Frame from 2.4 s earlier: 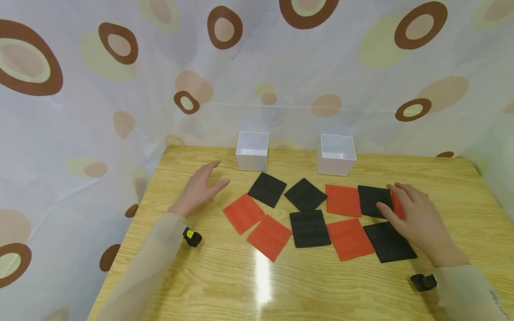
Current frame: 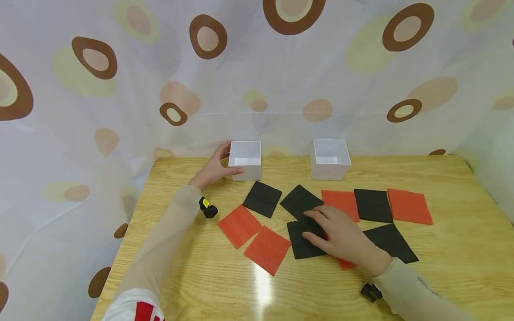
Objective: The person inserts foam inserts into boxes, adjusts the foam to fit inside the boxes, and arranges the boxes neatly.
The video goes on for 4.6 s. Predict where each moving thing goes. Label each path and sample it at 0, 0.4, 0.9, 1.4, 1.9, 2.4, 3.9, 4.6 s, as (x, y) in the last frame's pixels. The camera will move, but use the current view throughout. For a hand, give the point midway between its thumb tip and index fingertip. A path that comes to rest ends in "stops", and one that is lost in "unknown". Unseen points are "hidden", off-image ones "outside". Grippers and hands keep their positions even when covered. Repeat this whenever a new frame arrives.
red foam square: (267, 250) (267, 250) (267, 250) (267, 250) (266, 250) (266, 251) (263, 251) (274, 194)
right hand: (309, 222) (300, 231) (291, 238) (279, 245) (276, 250) (277, 249) (279, 249) (291, 197)

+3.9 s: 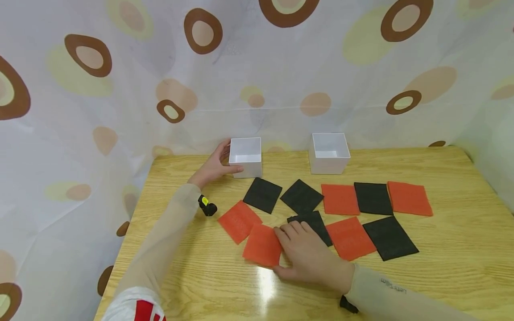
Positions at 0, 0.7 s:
red foam square: (263, 246) (273, 190)
right hand: (279, 244) (290, 192)

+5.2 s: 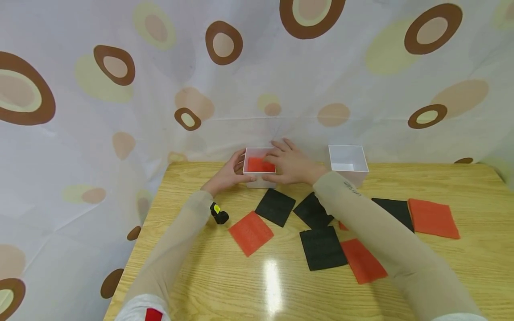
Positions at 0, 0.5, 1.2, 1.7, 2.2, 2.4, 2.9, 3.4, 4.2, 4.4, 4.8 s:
red foam square: (251, 234) (251, 234) (251, 234) (251, 234) (251, 234) (251, 236) (252, 241) (257, 228) (273, 177) (274, 170) (270, 162)
right hand: (269, 169) (278, 169) (277, 199) (267, 223) (263, 227) (264, 228) (262, 231) (269, 222) (286, 180) (287, 171) (281, 164)

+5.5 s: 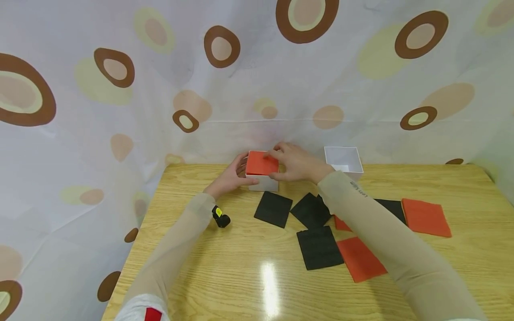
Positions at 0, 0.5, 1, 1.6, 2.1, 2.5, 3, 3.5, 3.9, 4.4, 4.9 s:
right hand: (273, 166) (268, 173) (268, 175) (274, 178) (275, 180) (261, 178) (258, 177) (259, 176) (267, 170) (273, 170) (273, 173)

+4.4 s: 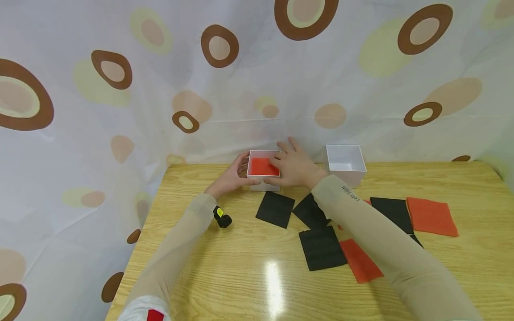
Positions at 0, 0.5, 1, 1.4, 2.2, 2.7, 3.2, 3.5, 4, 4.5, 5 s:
right hand: (274, 170) (274, 173) (275, 175) (272, 176) (262, 173) (285, 173) (319, 182) (339, 196) (364, 231) (372, 252) (372, 253)

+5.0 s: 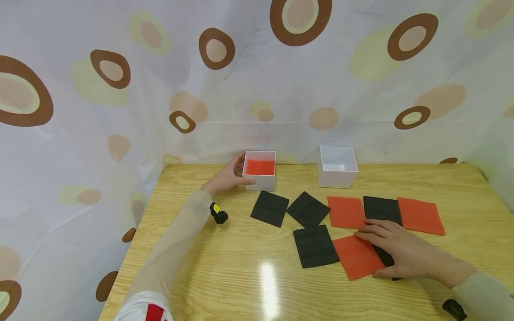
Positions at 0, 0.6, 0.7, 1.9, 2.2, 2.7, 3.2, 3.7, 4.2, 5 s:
red foam square: (358, 257) (360, 254) (360, 254) (355, 231) (347, 217) (320, 196) (294, 185) (275, 173) (263, 160) (260, 162)
right hand: (363, 251) (364, 249) (364, 249) (365, 232) (357, 217) (335, 197) (310, 184) (291, 174) (278, 162) (270, 160)

